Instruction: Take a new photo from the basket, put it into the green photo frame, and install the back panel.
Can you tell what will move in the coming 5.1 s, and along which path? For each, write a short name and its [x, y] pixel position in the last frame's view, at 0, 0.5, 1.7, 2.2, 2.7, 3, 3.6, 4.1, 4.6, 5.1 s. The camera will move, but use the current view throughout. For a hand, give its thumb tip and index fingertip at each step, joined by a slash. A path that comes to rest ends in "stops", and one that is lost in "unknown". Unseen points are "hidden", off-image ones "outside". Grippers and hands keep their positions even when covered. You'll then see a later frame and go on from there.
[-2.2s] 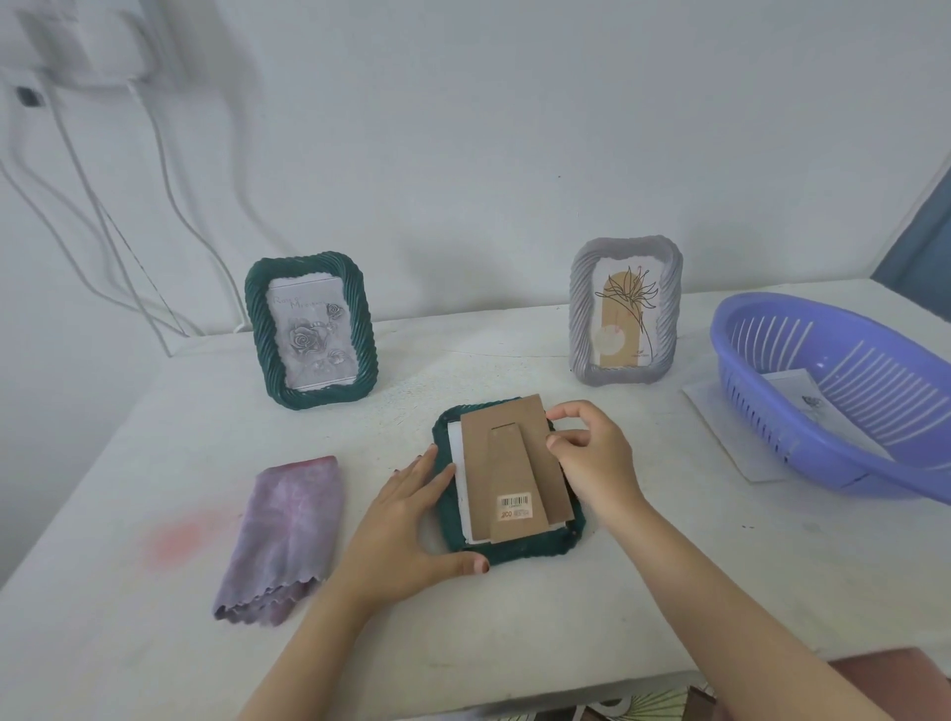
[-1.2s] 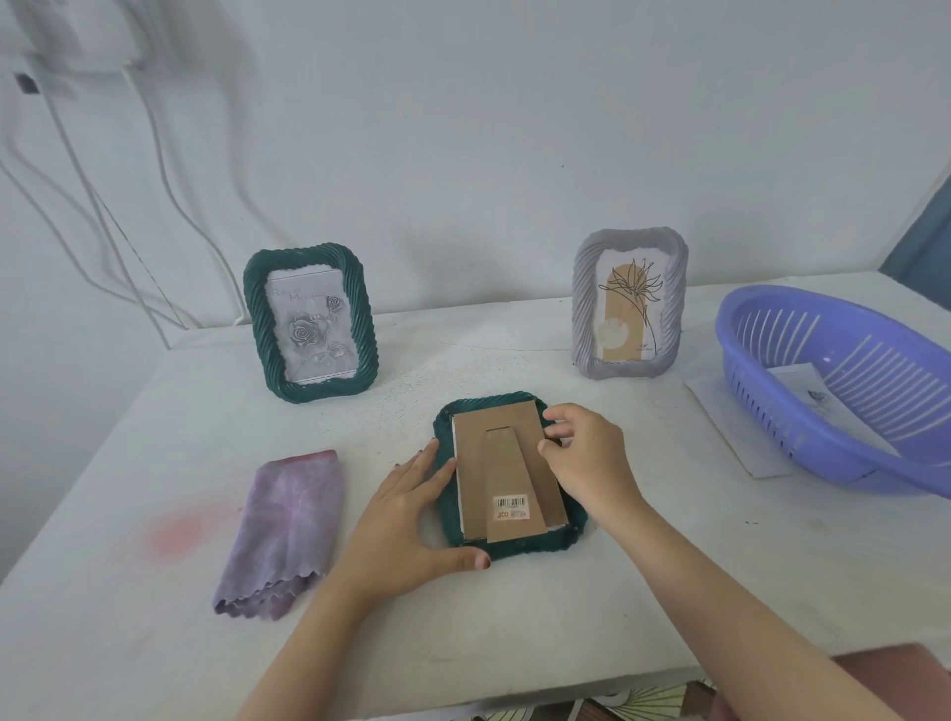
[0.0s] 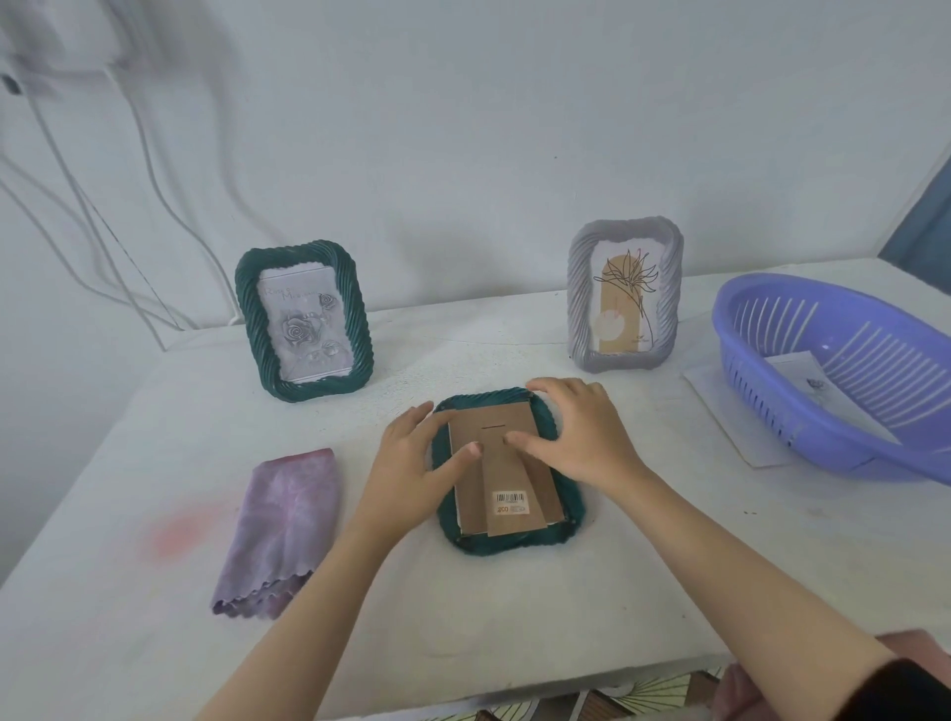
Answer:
green photo frame: [505, 470] [505, 470] [505, 470] [505, 470] [505, 470] [505, 470] [505, 470] [505, 470] [502, 469] [469, 451]
brown cardboard back panel: [502, 468] [503, 470] [502, 470] [502, 467] [503, 470] [502, 468] [503, 469] [503, 468] [501, 466] [463, 452]
left hand: [477, 444]/[457, 402] [491, 463]/[454, 387] [493, 461]/[462, 400] [478, 522]/[489, 478] [481, 541]/[479, 499] [477, 544]/[470, 518] [477, 544]/[474, 512] [469, 518]/[473, 521] [446, 501]/[463, 471] [508, 414]/[459, 388]
right hand: [506, 430]/[526, 380] [504, 445]/[522, 380] [505, 445]/[521, 386] [553, 508]/[536, 460] [554, 529]/[535, 474] [554, 519]/[540, 487] [558, 514]/[540, 478] [556, 514]/[539, 477] [561, 466]/[556, 421] [575, 403]/[529, 385]

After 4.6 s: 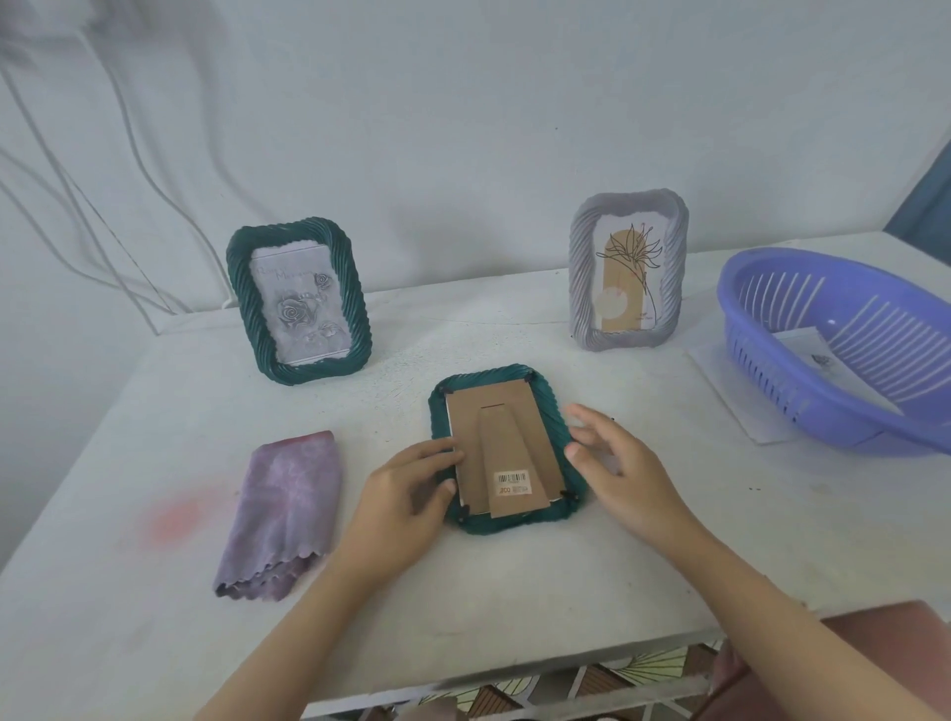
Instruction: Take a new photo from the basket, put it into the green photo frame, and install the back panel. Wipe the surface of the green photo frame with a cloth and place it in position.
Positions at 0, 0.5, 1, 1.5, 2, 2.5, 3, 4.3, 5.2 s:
green photo frame: [505, 449] [472, 431] [496, 454] [493, 465] stops
brown cardboard back panel: [504, 446] [465, 432] hidden hidden hidden hidden hidden hidden hidden
purple cloth: [282, 513] [282, 513] [282, 513] [287, 502] [358, 490] [504, 469] [488, 429] [519, 452] [521, 495]
left hand: [449, 482]/[466, 452] [511, 393]/[461, 367] [429, 450]/[429, 429] [289, 475]/[275, 435] [351, 452]/[343, 411] [441, 459]/[426, 399] [461, 528]/[431, 423] [460, 525]/[432, 425] [459, 483]/[433, 403]
right hand: [565, 445]/[559, 400] [579, 380]/[532, 363] [559, 465]/[554, 420] [552, 479]/[546, 429] [509, 469]/[500, 422] [533, 442]/[523, 380] [468, 446]/[468, 399] [511, 463]/[491, 424] [513, 448]/[491, 429]

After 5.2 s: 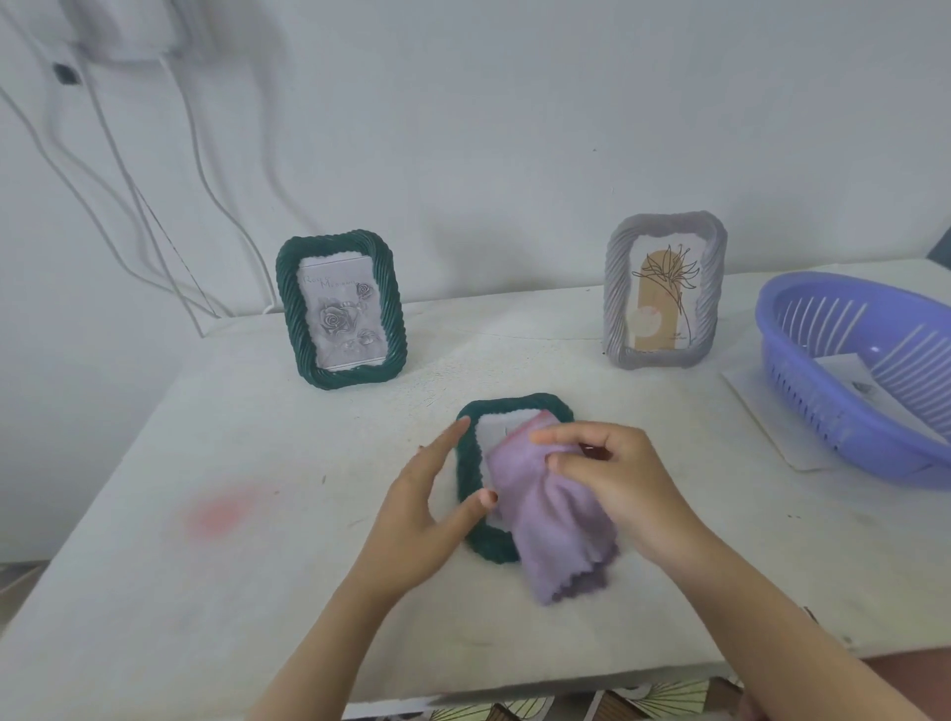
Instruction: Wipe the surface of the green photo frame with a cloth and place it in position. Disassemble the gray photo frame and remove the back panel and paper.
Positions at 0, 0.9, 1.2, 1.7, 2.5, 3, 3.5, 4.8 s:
green photo frame: [528, 477] [532, 478] [539, 475] [533, 437] [518, 350] [508, 285] [499, 292] [498, 292]
purple cloth: [550, 510] [317, 500] stops
gray photo frame: [664, 290] [664, 290] [664, 290] [664, 290] [664, 290] [664, 290] [664, 290] [645, 321]
flower print paper: [664, 291] [664, 291] [664, 291] [664, 291] [664, 291] [664, 291] [664, 291] [645, 320]
left hand: [498, 492]/[472, 413] [434, 482]/[431, 437] [476, 472]/[481, 419] [480, 455]/[472, 381] [459, 368]/[448, 285] [458, 305]/[450, 229] [453, 308]/[446, 234] [586, 356]/[580, 285]
right hand: [549, 461]/[530, 441] [572, 453]/[567, 412] [583, 452]/[585, 403] [587, 424]/[588, 378] [596, 280]/[574, 255] [581, 214]/[550, 206] [569, 229]/[538, 218] [695, 347]/[721, 289]

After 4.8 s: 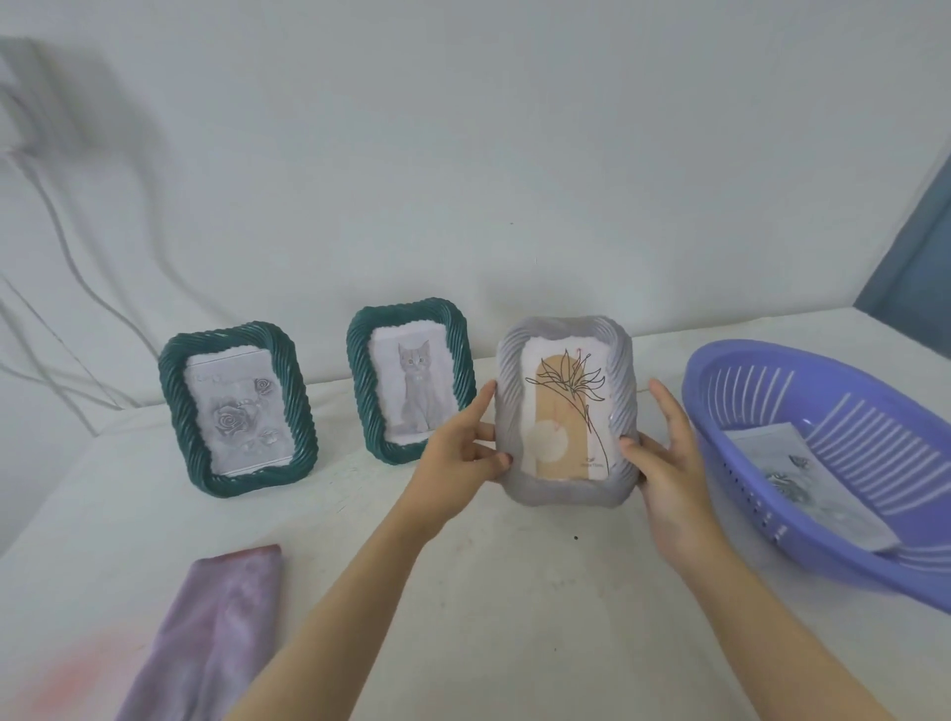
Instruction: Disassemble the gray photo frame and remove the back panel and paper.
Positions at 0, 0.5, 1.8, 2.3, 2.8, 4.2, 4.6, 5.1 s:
gray photo frame: [566, 412] [527, 477] [448, 604] [443, 615] [444, 612] [438, 619] [434, 633] [434, 633]
flower print paper: [566, 410] [523, 473] hidden hidden hidden hidden hidden hidden
left hand: [503, 457]/[493, 377] [457, 531]/[440, 450] [377, 564]/[360, 500] [429, 664]/[388, 513] [427, 665]/[396, 505] outside/[404, 710] [405, 699]/[404, 642] [433, 711]/[396, 570]
right hand: [617, 441]/[639, 378] [586, 487]/[614, 429] [516, 585]/[517, 521] [445, 628]/[481, 495] [443, 653]/[472, 498] outside/[493, 701] [503, 664]/[487, 621] [482, 585]/[481, 543]

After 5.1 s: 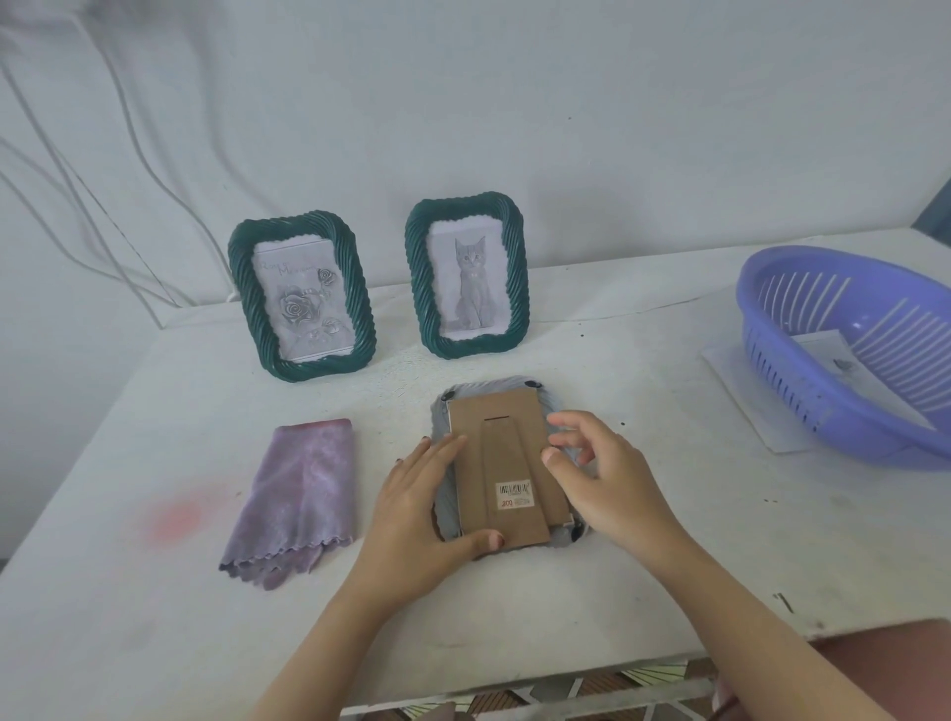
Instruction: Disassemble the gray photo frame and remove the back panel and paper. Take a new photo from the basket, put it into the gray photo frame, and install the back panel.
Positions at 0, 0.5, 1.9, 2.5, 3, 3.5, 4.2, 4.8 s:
brown cardboard back panel: [507, 467] [505, 460] [635, 454] stops
flower print paper: hidden hidden [512, 458] [511, 457] [522, 454] [584, 399] [731, 385] [789, 400]
left hand: [505, 537]/[466, 431] [504, 536]/[472, 434] [507, 539]/[477, 450] [510, 541]/[478, 451] [511, 544]/[477, 442] [526, 416]/[534, 382] [669, 387]/[676, 358] [744, 403]/[740, 376]
right hand: [543, 447]/[540, 414] [548, 439]/[541, 414] [585, 437]/[563, 416] [540, 455]/[539, 432] [563, 442]/[552, 430] [627, 400]/[624, 382] [881, 392]/[853, 388] [883, 381]/[853, 375]

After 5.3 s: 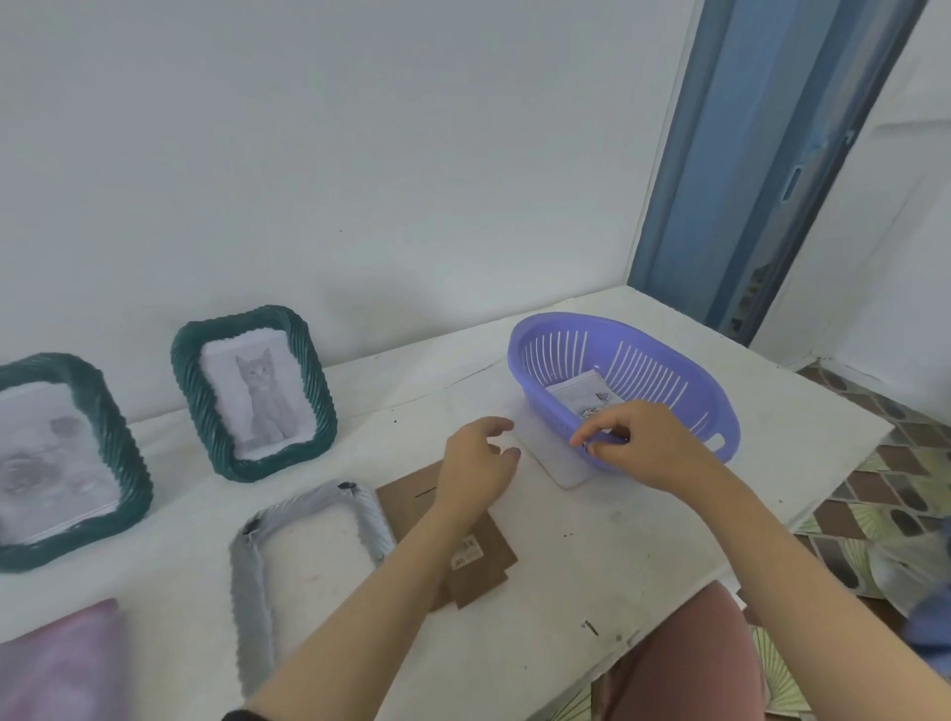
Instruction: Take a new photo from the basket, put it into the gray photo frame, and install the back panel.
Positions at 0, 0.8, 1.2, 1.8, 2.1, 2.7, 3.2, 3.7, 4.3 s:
brown cardboard back panel: [449, 532] [449, 532] [449, 532] [449, 532] [449, 532] [449, 532] [449, 532] [434, 536] [428, 525]
rose sketch photo: [591, 400] [594, 407] [598, 384] [466, 445] [378, 505] [308, 599] stops
left hand: [512, 445]/[510, 419] [561, 434]/[569, 398] [558, 440]/[569, 396] [452, 416]/[441, 397] [331, 507]/[336, 471] [240, 607]/[251, 573] [281, 584]/[265, 557] [300, 682]/[251, 559] outside/[244, 564]
right hand: [587, 445]/[568, 448] [633, 441]/[635, 415] [657, 377]/[653, 364] [493, 455]/[482, 411] [397, 506]/[403, 468] [353, 552]/[351, 503] [345, 567]/[344, 510] [420, 527]/[451, 477] [441, 484]/[425, 455]

